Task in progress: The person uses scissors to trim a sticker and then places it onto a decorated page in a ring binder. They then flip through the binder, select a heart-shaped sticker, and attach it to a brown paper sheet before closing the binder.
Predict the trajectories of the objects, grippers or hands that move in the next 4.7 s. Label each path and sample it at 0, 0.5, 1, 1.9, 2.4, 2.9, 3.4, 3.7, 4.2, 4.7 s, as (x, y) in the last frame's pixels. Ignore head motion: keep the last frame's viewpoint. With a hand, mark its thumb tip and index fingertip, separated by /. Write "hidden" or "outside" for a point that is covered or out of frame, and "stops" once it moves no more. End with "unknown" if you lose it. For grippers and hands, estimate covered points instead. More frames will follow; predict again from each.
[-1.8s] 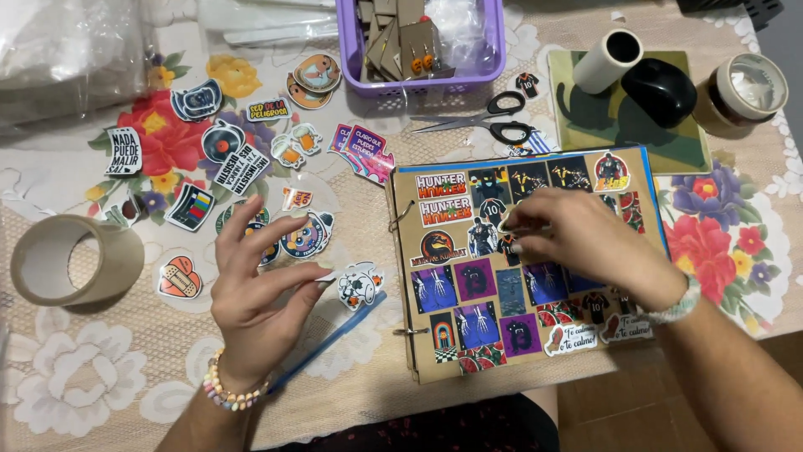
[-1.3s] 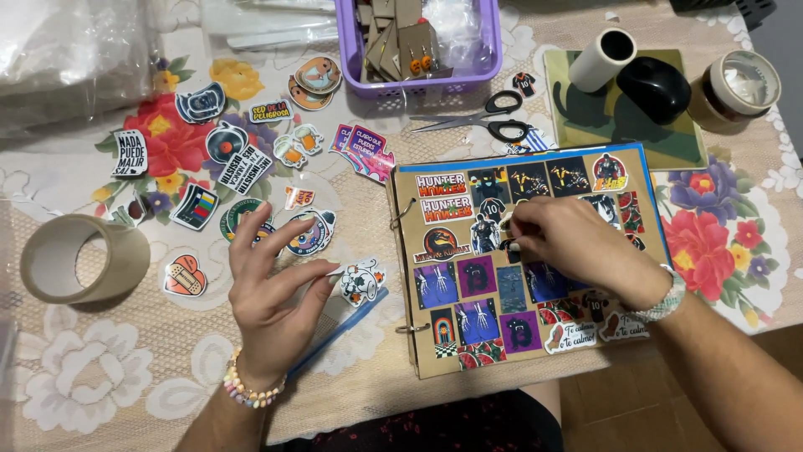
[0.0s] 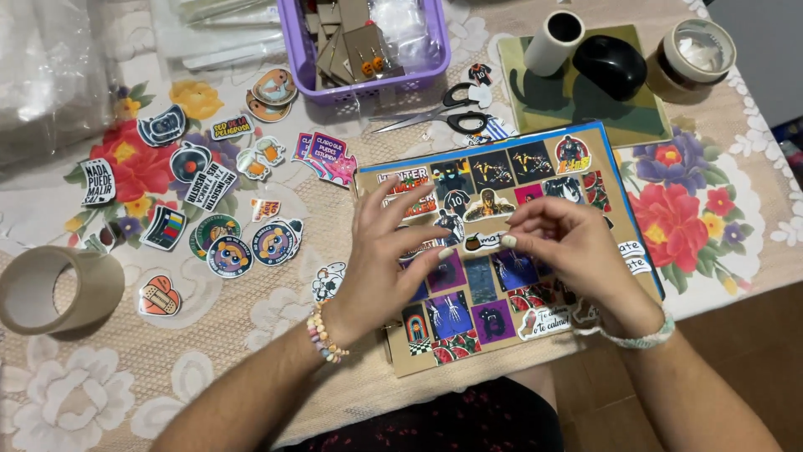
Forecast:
orange "No hay plata" sticker: (265, 208) (265, 208) (265, 208) (265, 208) (265, 208) (265, 208) (265, 208) (265, 208) (273, 206) (285, 262)
left hand: (447, 255)/(449, 243) (451, 276)/(454, 252) (452, 274)/(465, 252) (274, 331)/(317, 237) (225, 449)/(272, 331) (225, 351)/(234, 313) (202, 181)/(195, 193) (254, 201)/(250, 200) (267, 215)/(270, 211) (259, 207)/(253, 220)
right hand: (506, 243)/(506, 219) (500, 245)/(506, 231) (497, 248)/(503, 233) (441, 212)/(454, 208) (346, 333)/(329, 322) (395, 318)/(380, 291) (492, 274)/(488, 245) (507, 269)/(501, 238) (498, 269)/(495, 244) (474, 273)/(476, 253)

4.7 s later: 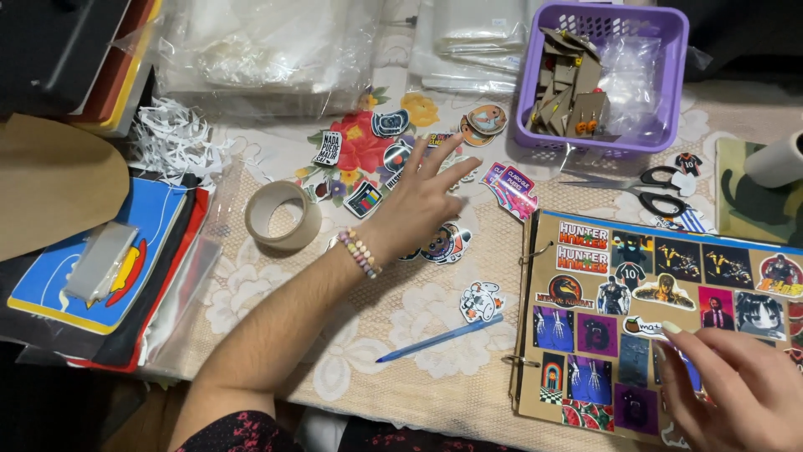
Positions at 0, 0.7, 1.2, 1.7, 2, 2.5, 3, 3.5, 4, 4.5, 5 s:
orange "No hay plata" sticker: (461, 260) (505, 418) (550, 396) (695, 335) (690, 326) (681, 323) (670, 320) (676, 315) (694, 316) (684, 316) (670, 316)
left hand: (454, 209)/(446, 217) (494, 418)/(496, 401) (536, 394)/(537, 391) (566, 347)/(564, 312) (533, 302)/(530, 287) (495, 280)/(494, 268) (341, 249)/(344, 190) (259, 307)/(251, 245) (271, 346)/(243, 313) (259, 351)/(232, 337) (329, 315)/(322, 306)
right hand: (657, 347)/(671, 329) (508, 437)/(515, 406) (556, 404)/(544, 389) (699, 351)/(703, 325) (705, 334)/(720, 313) (695, 332)/(713, 314) (703, 357)/(668, 328) (706, 352)/(681, 341) (695, 335)/(698, 349) (602, 259)/(592, 234) (513, 269)/(509, 247)

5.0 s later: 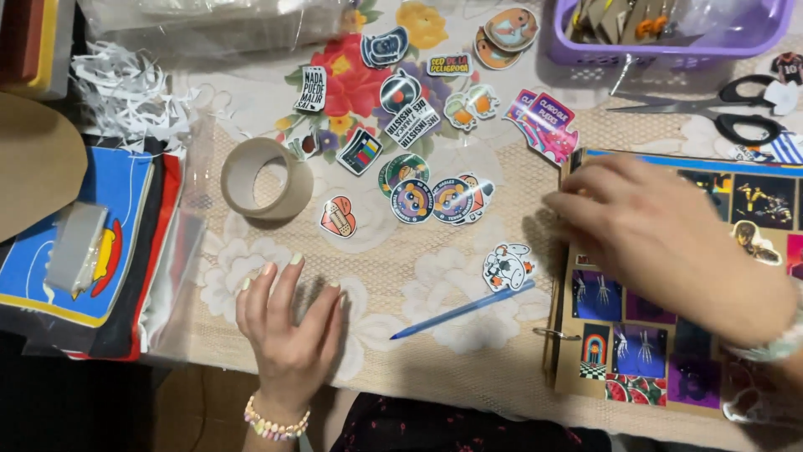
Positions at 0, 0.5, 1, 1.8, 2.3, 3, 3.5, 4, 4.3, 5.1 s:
white spotted cartoon sticker: (508, 267) (508, 271) (517, 218) (489, 258) stops
heart sticker with bandage: (478, 195) (478, 195) (478, 195) (478, 195) (497, 177) (485, 176) stops
round blue cartoon sticker: (453, 201) (453, 201) (453, 201) (451, 234) stops
pink and purple text stickers: (543, 124) (543, 124) (543, 124) (543, 124) (543, 124) (543, 124) (527, 129) (519, 137) stops
black-haired cartoon girl sticker: hidden hidden hidden (460, 195) (505, 166) (484, 177) (484, 177) hidden hidden hidden
left hand: (342, 296)/(333, 287) (288, 213)/(270, 209) (320, 219)/(306, 191) (435, 285)/(443, 221) (427, 256)/(410, 203) (405, 220)/(384, 177) (402, 211)/(380, 172) (401, 203)/(382, 175) (395, 188)/(385, 168) (402, 240)/(395, 212)
right hand: (560, 230)/(554, 203) (504, 269)/(513, 265) (522, 205)/(497, 190) (471, 196)/(472, 167) (514, 160)/(510, 154) (572, 92)/(571, 74) (531, 127)/(529, 115) (747, 145)/(763, 85) outside outside

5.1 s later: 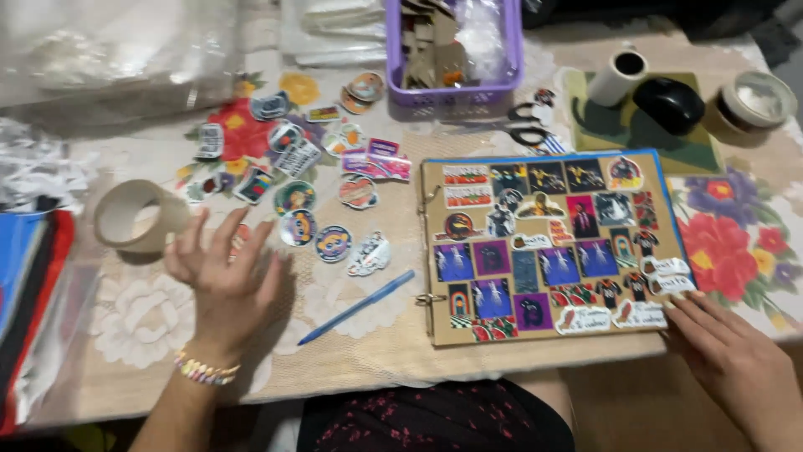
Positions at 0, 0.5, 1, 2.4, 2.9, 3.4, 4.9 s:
brown paper sheet: hidden hidden hidden outside outside (253, 69) (536, 249)
left hand: (280, 249)/(270, 225) (316, 254)/(317, 250) (334, 276)/(327, 265) outside outside (54, 98)/(56, 4) (243, 310)/(327, 251)
right hand: (672, 334)/(667, 307) (710, 331)/(678, 316) (707, 305)/(681, 274) unknown

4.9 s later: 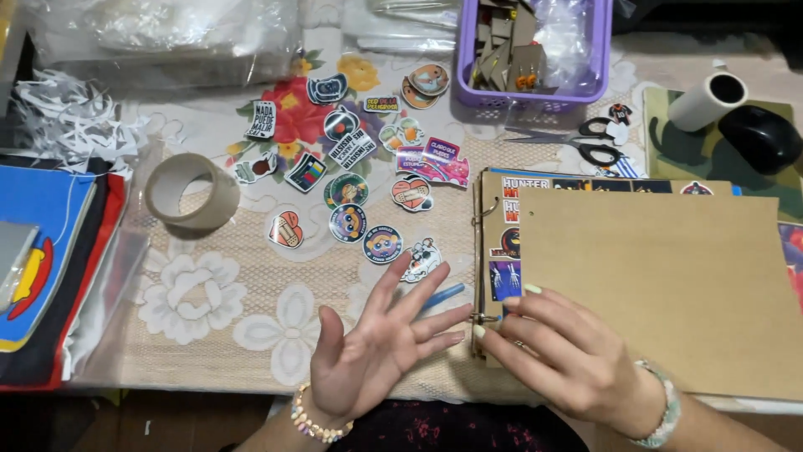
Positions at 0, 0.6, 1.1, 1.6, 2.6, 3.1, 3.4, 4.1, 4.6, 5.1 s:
heart sticker with bandage: (286, 230) (286, 230) (286, 230) (286, 230) (285, 230) (303, 222) (409, 345) (448, 367) (459, 386) (571, 233)
round blue cartoon sticker: (383, 245) (383, 245) (398, 269) (421, 330) (382, 238) stops
left hand: (326, 310)/(408, 255) (376, 287)/(379, 241) (389, 255)/(380, 267) (371, 340)/(397, 350) (279, 241)/(272, 216) (307, 218)/(292, 236) (364, 343)/(388, 347) (410, 366)/(430, 371) (402, 400)/(431, 386) (483, 266)/(481, 235)
right hand: (497, 351)/(490, 335) (457, 323)/(434, 304) (461, 324)/(459, 284) (455, 337)/(435, 339) (396, 252)/(380, 238) (453, 238)/(453, 204) (431, 354)/(422, 342) (470, 362)/(451, 365) (501, 385)/(478, 390) (601, 234)/(627, 207)

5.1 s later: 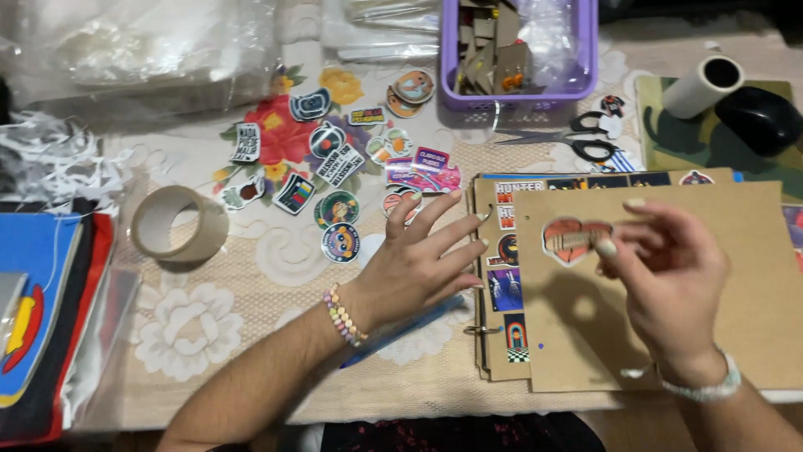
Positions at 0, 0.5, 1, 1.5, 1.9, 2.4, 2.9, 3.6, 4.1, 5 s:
heart sticker with bandage: (572, 240) (552, 212) (549, 213) (549, 211) (547, 210) (553, 213) stops
heart sticker with bandage: (401, 203) (401, 203) (401, 203) (401, 203) (401, 203) (401, 203) (403, 203) (405, 202) (510, 289) (532, 347)
left hand: (483, 282)/(479, 250) (511, 308)/(524, 237) (504, 306)/(524, 235) (504, 309)/(525, 236) (507, 309)/(527, 236) (374, 188)/(499, 138) (439, 208)/(449, 192) (391, 192)/(392, 202) (481, 308)/(483, 291) (523, 367)/(524, 351)
right hand: (603, 240)/(629, 210) (571, 213)/(580, 183) (571, 214)/(581, 185) (565, 215)/(571, 199) (560, 229)/(552, 229) (548, 267)/(536, 258) (575, 273)/(562, 261) (620, 279)/(623, 265) (514, 326)/(552, 295) (552, 339)/(540, 347)

